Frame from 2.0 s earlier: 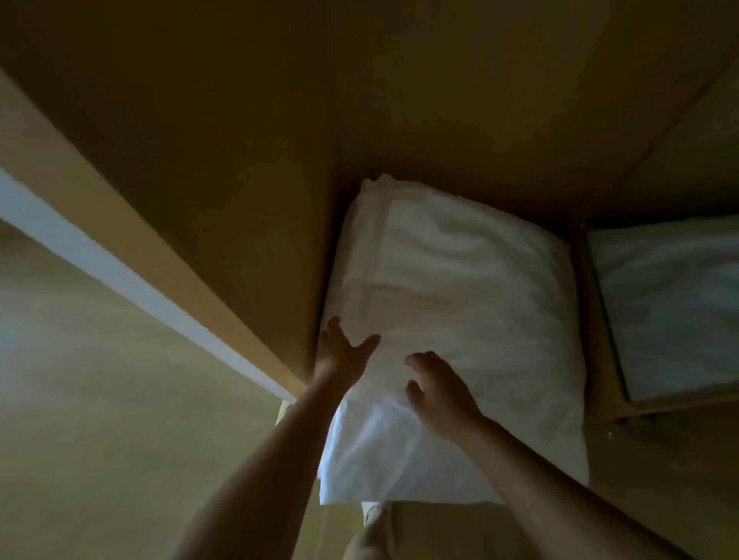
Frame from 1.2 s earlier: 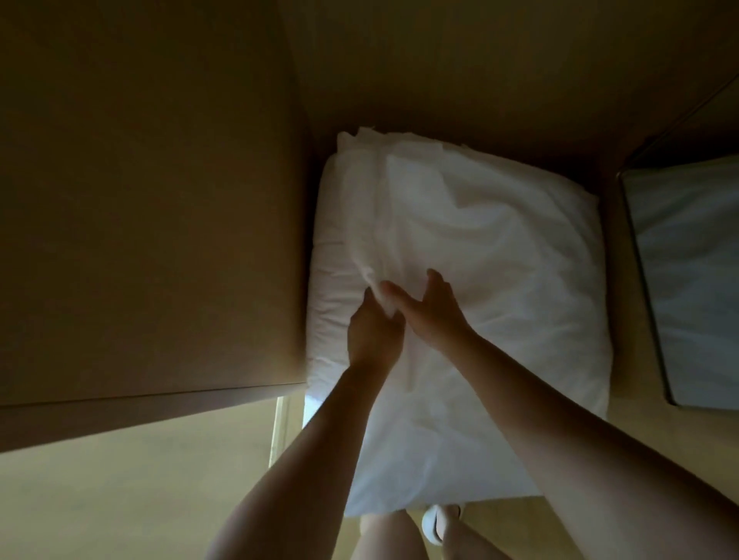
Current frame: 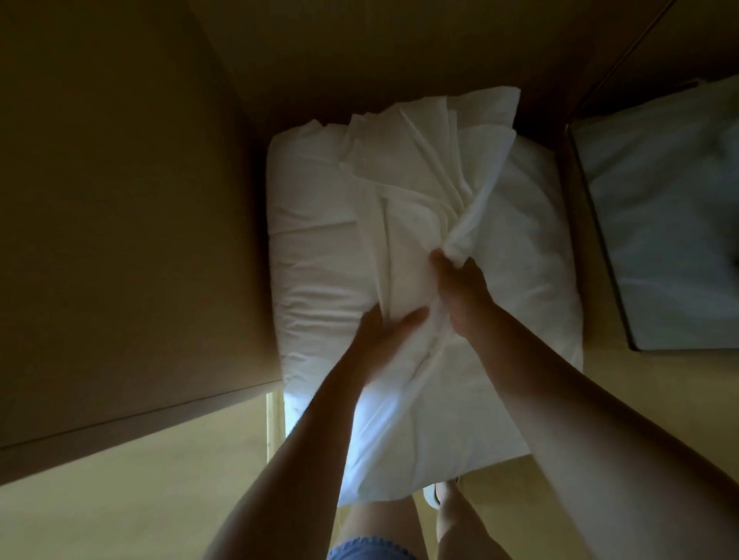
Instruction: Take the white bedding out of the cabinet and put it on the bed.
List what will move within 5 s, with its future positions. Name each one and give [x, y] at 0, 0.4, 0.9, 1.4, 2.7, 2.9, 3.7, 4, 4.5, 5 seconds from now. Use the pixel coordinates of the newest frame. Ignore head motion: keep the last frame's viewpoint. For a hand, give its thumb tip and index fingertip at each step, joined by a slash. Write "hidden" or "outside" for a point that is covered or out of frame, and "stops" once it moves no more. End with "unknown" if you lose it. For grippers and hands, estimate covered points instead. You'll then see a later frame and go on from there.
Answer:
white duvet cover: [430, 277] [447, 282] [685, 525] outside outside outside outside outside outside outside
left hand: [429, 311]/[409, 302] [457, 327]/[433, 288] outside outside outside outside outside outside outside outside
right hand: [434, 246]/[452, 253] [401, 279]/[451, 268] [650, 509]/[660, 512] outside outside outside outside outside outside outside

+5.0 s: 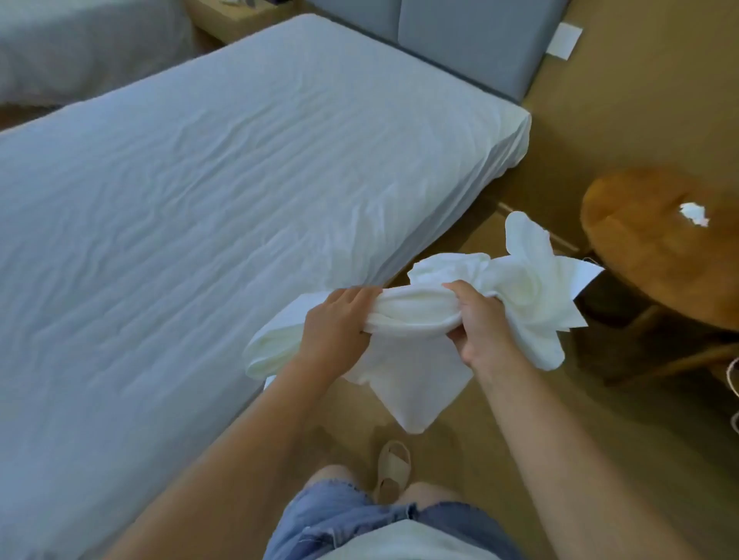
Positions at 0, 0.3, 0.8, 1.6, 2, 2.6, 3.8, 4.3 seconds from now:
white duvet cover: [425, 312] [429, 148] [410, 12] outside [428, 20] [422, 38] hidden hidden
left hand: [357, 318]/[377, 284] [371, 174]/[381, 148] [368, 40]/[376, 23] [401, 35]/[402, 31] [417, 91]/[410, 99] [422, 147]/[413, 159] outside outside
right hand: [441, 282]/[448, 276] [436, 140]/[437, 138] [413, 19]/[413, 16] [423, 24]/[426, 32] [434, 77]/[432, 82] [412, 123]/[410, 132] outside/[413, 558] outside

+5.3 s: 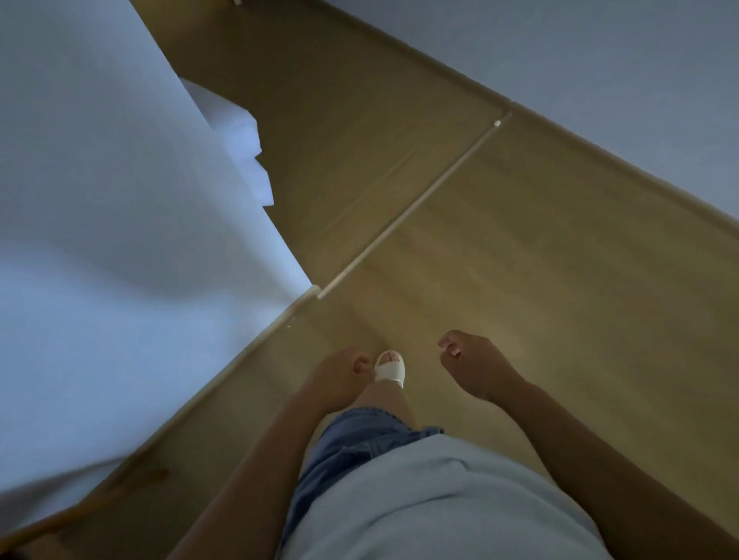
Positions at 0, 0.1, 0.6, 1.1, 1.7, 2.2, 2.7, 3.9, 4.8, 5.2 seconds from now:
white quilted duvet: [237, 139] [237, 139] [237, 139] [237, 139] [237, 139] [109, 138] [104, 143] [89, 119] [107, 106] [121, 73]
left hand: [371, 367]/[370, 364] [366, 304]/[365, 301] [368, 123]/[362, 131] [289, 82]/[283, 94] [153, 99]/[133, 122] [169, 167]/[191, 196] [167, 161]/[165, 167] [123, 146]/[127, 152] [102, 112]/[127, 145] [123, 91]/[139, 114]
right hand: [445, 350]/[439, 345] [443, 288]/[438, 287] [416, 101]/[412, 111] [306, 39]/[305, 48] [153, 54]/[148, 69] [150, 157]/[121, 166] [157, 174]/[119, 169] [80, 107]/[53, 122] [95, 111]/[79, 109] [99, 72]/[88, 87]

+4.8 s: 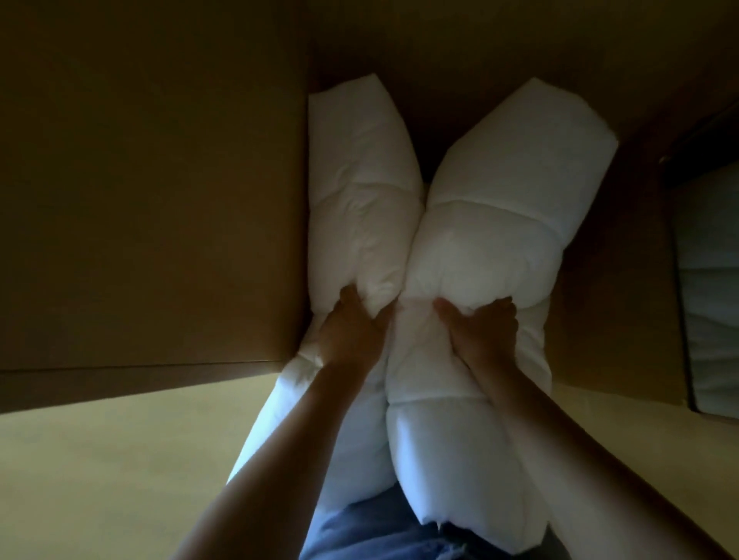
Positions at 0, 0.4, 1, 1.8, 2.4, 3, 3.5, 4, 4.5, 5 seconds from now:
white quilted duvet: [416, 312] [416, 342] outside outside outside outside outside outside outside outside
left hand: [395, 296]/[348, 287] [391, 342]/[360, 333] outside outside outside outside outside outside outside outside
right hand: [435, 297]/[505, 294] [467, 347]/[521, 327] outside outside outside outside outside outside outside outside

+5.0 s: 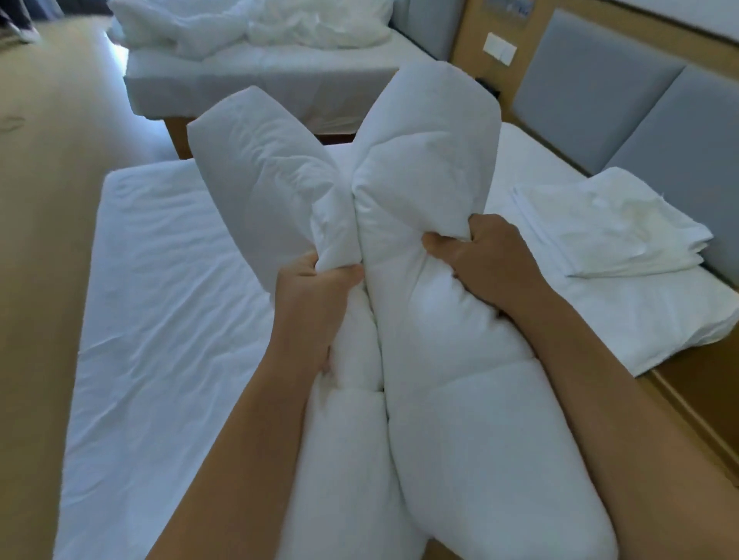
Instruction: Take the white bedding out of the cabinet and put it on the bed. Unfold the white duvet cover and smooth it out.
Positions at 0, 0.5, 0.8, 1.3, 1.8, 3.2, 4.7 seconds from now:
white quilted duvet: [381, 306] [421, 169] [410, 214] [384, 228] [429, 215] [539, 217] [536, 205]
left hand: [362, 271]/[365, 268] [400, 183]/[396, 193] [397, 224]/[391, 236] [364, 223]/[357, 215] [456, 239]/[425, 222] [549, 230]/[540, 224] [594, 240]/[581, 248]
right hand: [423, 231]/[447, 256] [416, 172]/[425, 187] [406, 228]/[411, 237] [372, 217]/[383, 215] [444, 222]/[464, 200] [545, 241]/[544, 237] [609, 238]/[601, 235]

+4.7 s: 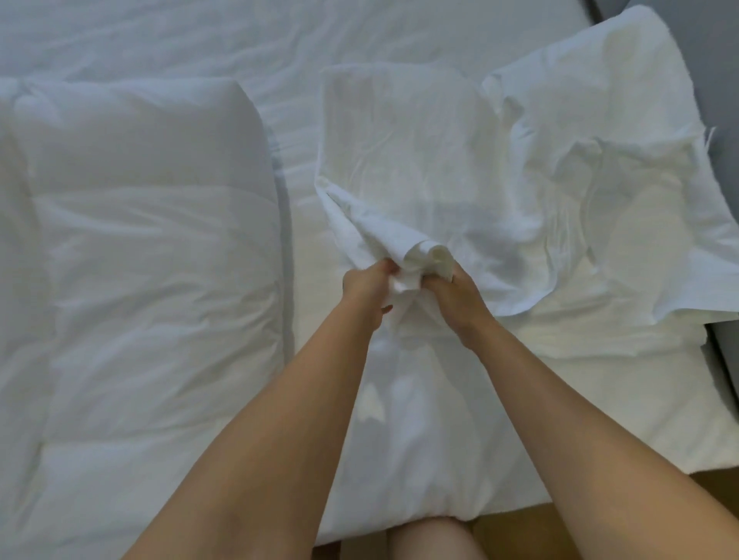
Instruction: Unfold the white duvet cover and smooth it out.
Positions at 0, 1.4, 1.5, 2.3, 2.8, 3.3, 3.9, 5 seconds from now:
white duvet cover: [520, 196] [220, 369] [208, 387] [374, 313] [348, 321] [348, 321] [333, 308] [334, 311]
left hand: [396, 263]/[383, 268] outside outside [599, 177]/[572, 198] [457, 282]/[436, 237] [90, 460]/outside outside outside
right hand: [418, 272]/[409, 257] outside outside [523, 366]/[535, 341] [527, 287]/[536, 247] [156, 496]/[166, 418] [50, 526]/[36, 502] [77, 416]/[91, 402]

